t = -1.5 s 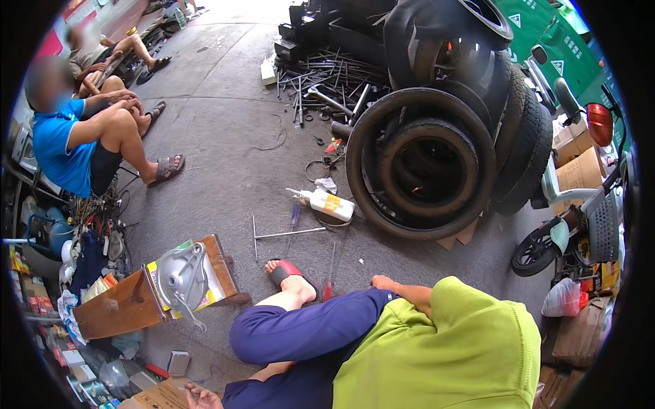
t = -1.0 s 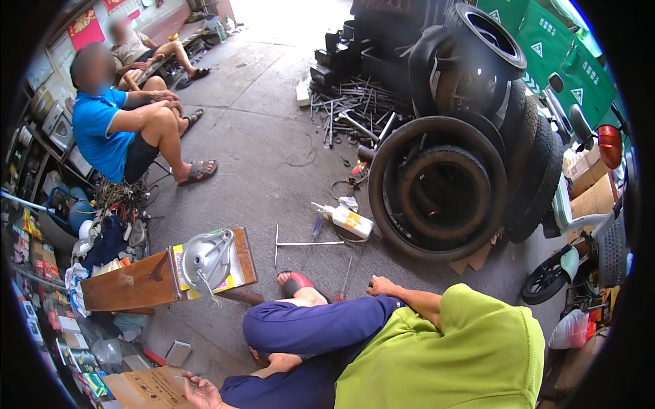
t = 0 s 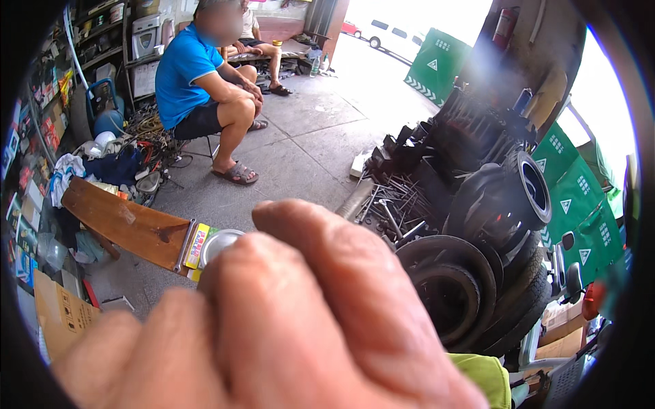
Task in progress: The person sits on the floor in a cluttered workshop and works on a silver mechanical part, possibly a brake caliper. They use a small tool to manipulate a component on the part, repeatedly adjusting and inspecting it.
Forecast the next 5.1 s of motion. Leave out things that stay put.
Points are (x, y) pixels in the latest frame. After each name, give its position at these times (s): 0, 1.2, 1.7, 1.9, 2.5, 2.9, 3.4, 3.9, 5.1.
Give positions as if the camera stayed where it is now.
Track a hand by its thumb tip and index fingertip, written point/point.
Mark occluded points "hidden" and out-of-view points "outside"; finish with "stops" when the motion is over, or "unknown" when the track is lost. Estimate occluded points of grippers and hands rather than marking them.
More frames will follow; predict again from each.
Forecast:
metal eye bolt (chain adjuster): hidden hidden (143, 353) (155, 363) (49, 314) hidden hidden hidden hidden
left hand: (288, 288)/(294, 260) (142, 375)/(134, 367) (148, 357)/(147, 358) (156, 362)/(154, 362) (52, 313)/(51, 305) unknown
right hand: (317, 345)/(320, 343) (204, 337)/(229, 355) (189, 324)/(218, 339) (195, 321)/(219, 332) (218, 278)/(231, 287) (209, 283)/(224, 288) (79, 256)/(94, 256) unknown

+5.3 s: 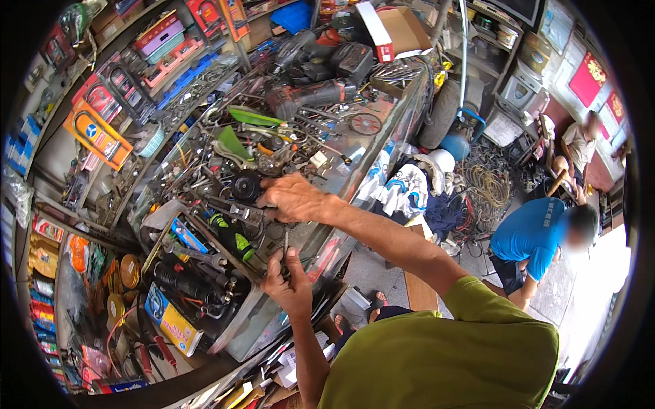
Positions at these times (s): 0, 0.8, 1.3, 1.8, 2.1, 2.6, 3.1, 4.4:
right hand: (272, 214)/(262, 203) (308, 160)/(316, 141) (279, 199)/(277, 165) (277, 192)/(279, 168) (312, 165)/(307, 150) (323, 155)/(316, 148) (323, 163)/(314, 159) (304, 207)/(304, 201)

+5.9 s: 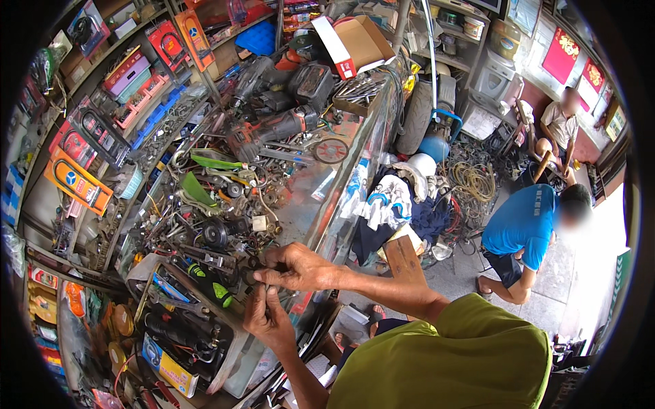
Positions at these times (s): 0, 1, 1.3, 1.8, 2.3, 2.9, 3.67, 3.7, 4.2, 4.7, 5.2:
metal eye bolt (chain adjuster): (266, 291) (266, 293) (268, 291) (270, 289) (234, 231) (221, 230) (257, 297) (259, 296) (249, 279) (250, 275) (251, 274)
left hand: (272, 289)/(262, 280) (271, 289)/(262, 280) (273, 288)/(263, 279) (274, 288)/(265, 282) (237, 232)/(228, 228) (225, 229)/(219, 227) (258, 294)/(249, 291) (261, 296)/(252, 293) (253, 282)/(244, 278) (254, 278)/(245, 275) (254, 278)/(246, 273)
right hand: (258, 279)/(280, 276) (260, 280)/(275, 279) (259, 281)/(272, 278) (289, 195)/(282, 186) (285, 193)/(288, 184) (270, 215)/(281, 200) (274, 210)/(277, 198) (275, 209)/(275, 199) (245, 227)/(236, 212) (251, 229)/(243, 226) (263, 230)/(255, 218)

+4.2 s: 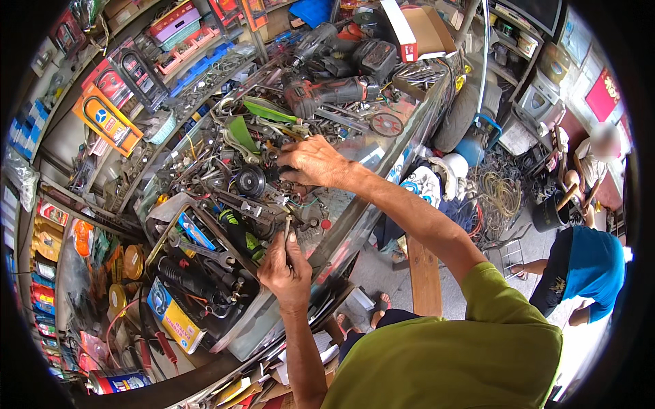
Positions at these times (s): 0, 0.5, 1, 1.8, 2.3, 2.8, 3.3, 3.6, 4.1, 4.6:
metal eye bolt (chain adjuster): (287, 233) (288, 229) (289, 228) (286, 228) (286, 227) (288, 227) (287, 230) (290, 235) (310, 254) hidden
small metal nut: hidden hidden hidden hidden (306, 183) (287, 209) (289, 216) hidden hidden hidden
left hand: (291, 237)/(282, 231) (292, 233)/(283, 228) (292, 233)/(285, 226) (291, 232)/(284, 225) (291, 230)/(285, 225) (292, 231)/(284, 221) (293, 232)/(287, 228) (295, 234)/(289, 229) (311, 251)/(306, 247) (378, 283)/(374, 276)
right hand: (288, 181)/(281, 164) (294, 184)/(287, 180) (306, 187)/(300, 173) (298, 186)/(298, 179) (315, 178)/(311, 183) (283, 205)/(294, 214) (289, 218)/(289, 216) (289, 218)/(299, 225) (316, 238)/(328, 245) (371, 275)/(380, 274)

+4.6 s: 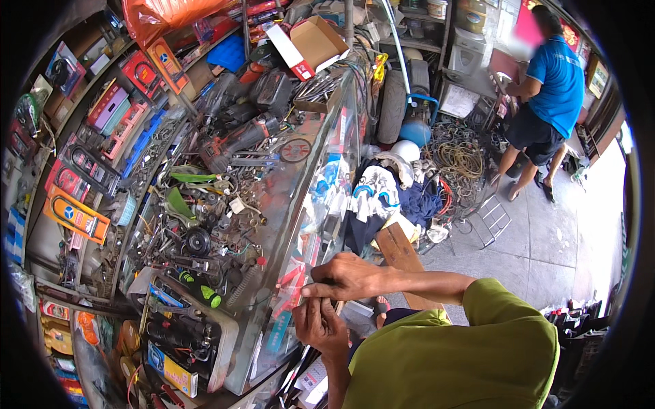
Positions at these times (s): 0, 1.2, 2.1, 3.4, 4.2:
metal eye bolt (chain adjuster): hidden hidden hidden (489, 384) (459, 352)
left hand: (322, 298)/(317, 293) (347, 306)/(342, 302) (361, 312)/(362, 309) (493, 382)/(490, 380) (468, 342)/(464, 344)
right hand: (310, 294)/(325, 289) (338, 297)/(351, 292) (369, 298)/(376, 307) (490, 371)/(490, 358) (477, 380)/(478, 371)

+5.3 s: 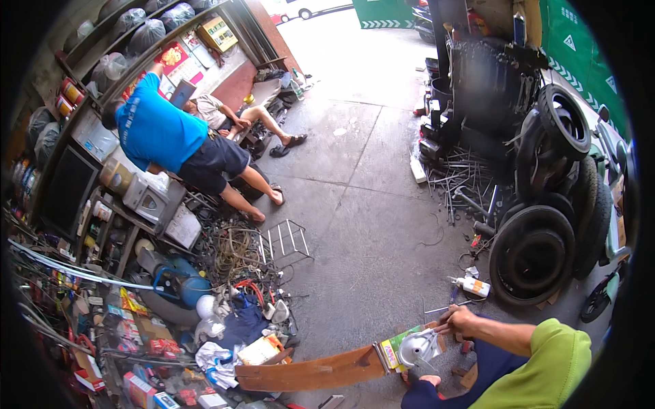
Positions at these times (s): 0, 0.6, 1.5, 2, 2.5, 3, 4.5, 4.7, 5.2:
metal eye bolt (chain adjuster): hidden hidden (369, 399) (372, 393) (372, 396) (374, 395) (402, 372) stops
small metal nut: hidden hidden hidden hidden hidden (406, 330) (404, 365) (402, 366) (404, 370)
left hand: outside (355, 393)/(364, 392) (362, 398)/(363, 394) (367, 391)/(370, 387) (367, 395)/(369, 390) (368, 394)/(368, 388) (405, 367)/(402, 365) (404, 369)/(401, 367) (406, 374)/(402, 372)
right hand: (447, 322)/(440, 318) (434, 284)/(429, 281) (430, 288)/(424, 289) (418, 315)/(412, 310) (422, 325)/(419, 328) (409, 330)/(407, 330) (408, 364)/(400, 365) (407, 367)/(399, 365) (408, 371)/(405, 367)

